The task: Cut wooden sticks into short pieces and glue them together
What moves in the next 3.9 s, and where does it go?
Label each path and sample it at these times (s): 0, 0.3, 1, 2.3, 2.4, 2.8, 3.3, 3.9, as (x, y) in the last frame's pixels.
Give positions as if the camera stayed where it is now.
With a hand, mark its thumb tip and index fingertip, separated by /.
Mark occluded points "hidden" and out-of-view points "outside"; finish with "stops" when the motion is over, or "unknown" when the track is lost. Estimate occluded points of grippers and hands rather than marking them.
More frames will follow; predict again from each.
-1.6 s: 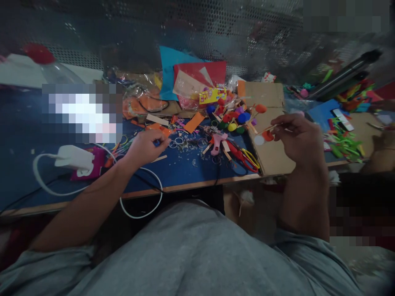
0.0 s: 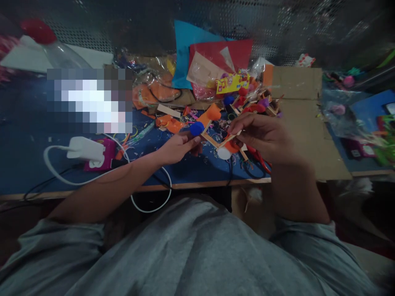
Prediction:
wooden stick craft with pom-poms: (214, 138) (212, 138) (217, 129) hidden hidden hidden (294, 122) (289, 124)
left hand: (207, 138)/(199, 148) (205, 140)/(194, 150) (208, 148)/(204, 153) (204, 144)/(200, 145) (203, 142)/(198, 144) (200, 135)/(197, 144) (199, 133)/(189, 152) (198, 135)/(191, 141)
right hand: (234, 136)/(233, 136) (232, 135)/(232, 134) (233, 127)/(235, 124) unknown

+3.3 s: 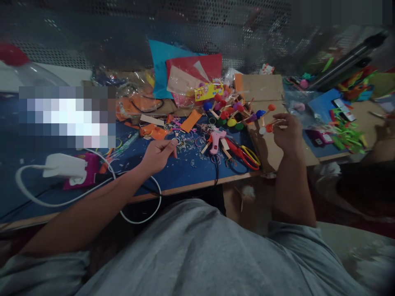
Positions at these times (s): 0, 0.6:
left hand: (180, 139)/(174, 158) (180, 140)/(175, 147)
right hand: (274, 127)/(270, 122) (267, 113)/(270, 99)

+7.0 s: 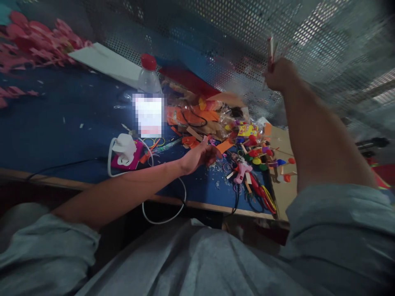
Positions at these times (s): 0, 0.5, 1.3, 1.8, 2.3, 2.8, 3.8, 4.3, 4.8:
pair of wooden chopsticks: hidden (278, 57) (257, 128) (219, 149) (220, 149) (220, 148) (238, 191) (264, 197) (296, 205)
clear and red chopstick wrapper: hidden (277, 63) (253, 137) (217, 158) (219, 157) (219, 156) (223, 180) (217, 153) hidden
left hand: (207, 129)/(219, 160) (209, 127)/(218, 152) (216, 138)/(216, 143) (227, 156)/(220, 160) (226, 155)/(220, 156) (226, 156)/(218, 157) (224, 179)/(222, 180) (214, 156)/(213, 156) (206, 113)/(206, 96)

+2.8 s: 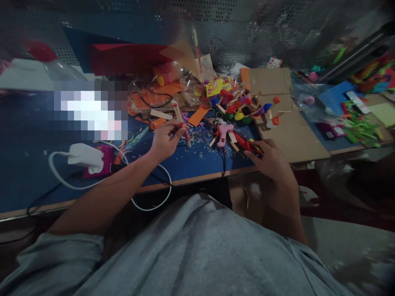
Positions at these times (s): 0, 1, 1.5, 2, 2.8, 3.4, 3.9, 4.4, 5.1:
pair of wooden chopsticks: (181, 122) (212, 157) (236, 153) (266, 149) (217, 158) (217, 160) (210, 159) (209, 139) (214, 165)
clear and red chopstick wrapper: (185, 130) (200, 152) (186, 127) hidden hidden hidden hidden hidden hidden
short flat wooden stick: (166, 155) (166, 155) (166, 155) (166, 155) (164, 147) (154, 140) stops
left hand: (187, 128)/(187, 131) (200, 151)/(201, 153) (183, 132)/(185, 132) (153, 90)/(144, 69) (163, 146)/(163, 148) (174, 182)/(174, 178) (161, 184)/(155, 189) (160, 183)/(148, 191) (176, 176)/(167, 178)
right hand: (245, 150)/(249, 145) (220, 162)/(213, 158) unknown

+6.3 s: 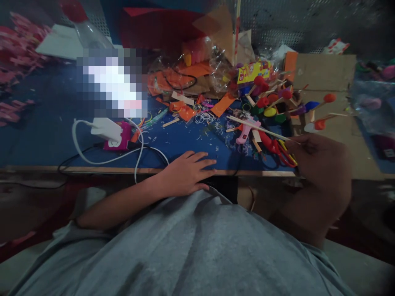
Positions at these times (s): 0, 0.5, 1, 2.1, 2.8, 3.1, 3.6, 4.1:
pair of wooden chopsticks: (260, 130) (257, 133) (228, 143) (200, 148) (200, 147) (201, 147) (194, 143) (197, 144)
red and yellow scissors: (286, 154) (286, 154) (286, 154) (286, 154) (284, 150) (291, 141) hidden hidden
left hand: (208, 188)/(215, 173) (204, 176)/(209, 177) (183, 132)/(183, 119) (181, 156)/(181, 156) (186, 152)/(186, 152) (186, 151)/(186, 152) (179, 145)/(179, 147) (182, 147)/(182, 149)
right hand: (286, 145)/(284, 144) (281, 148)/(279, 146) (253, 149)/(250, 148) (226, 139)/(222, 132) (271, 149)/(274, 141) (288, 142)/(284, 137) (269, 146)/(268, 138) (264, 142)/(264, 145)

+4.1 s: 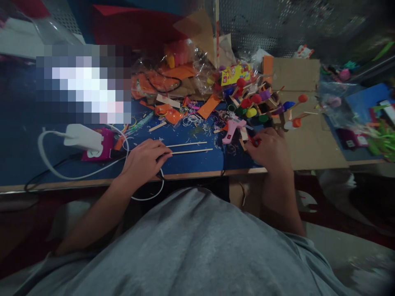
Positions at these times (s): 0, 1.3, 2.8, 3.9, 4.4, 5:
red utility knife: (255, 141) (238, 133) (230, 138) (238, 140) (247, 138) (245, 138)
left hand: (171, 152)/(171, 154) (179, 153)/(178, 150) (156, 120)/(148, 94) (179, 151)/(179, 154) (158, 126)/(154, 128) (159, 128)/(157, 127)
right hand: (250, 141)/(250, 144) (248, 145)/(241, 137) (226, 147)/(221, 136) (228, 149)/(225, 145) (237, 148)/(235, 144) (234, 148)/(233, 143)

